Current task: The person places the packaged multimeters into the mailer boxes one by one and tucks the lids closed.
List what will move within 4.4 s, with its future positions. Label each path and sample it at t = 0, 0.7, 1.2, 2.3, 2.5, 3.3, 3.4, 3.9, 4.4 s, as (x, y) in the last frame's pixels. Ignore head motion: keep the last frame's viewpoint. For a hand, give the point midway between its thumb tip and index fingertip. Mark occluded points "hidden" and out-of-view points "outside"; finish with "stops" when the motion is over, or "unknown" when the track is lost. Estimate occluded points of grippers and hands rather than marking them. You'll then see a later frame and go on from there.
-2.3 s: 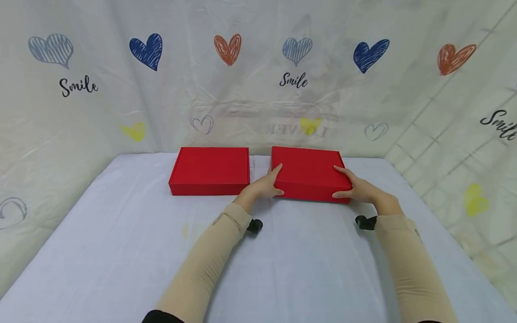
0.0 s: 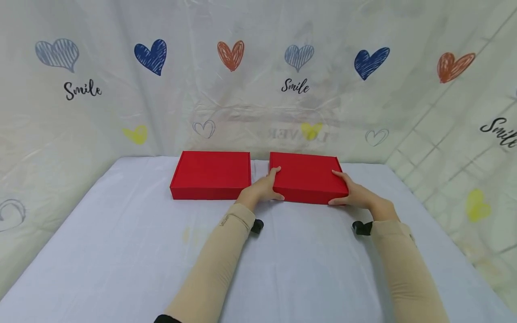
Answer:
left hand: (289, 182) (289, 180) (289, 181) (286, 182) (283, 182) (282, 182) (282, 182) (282, 180) (278, 177)

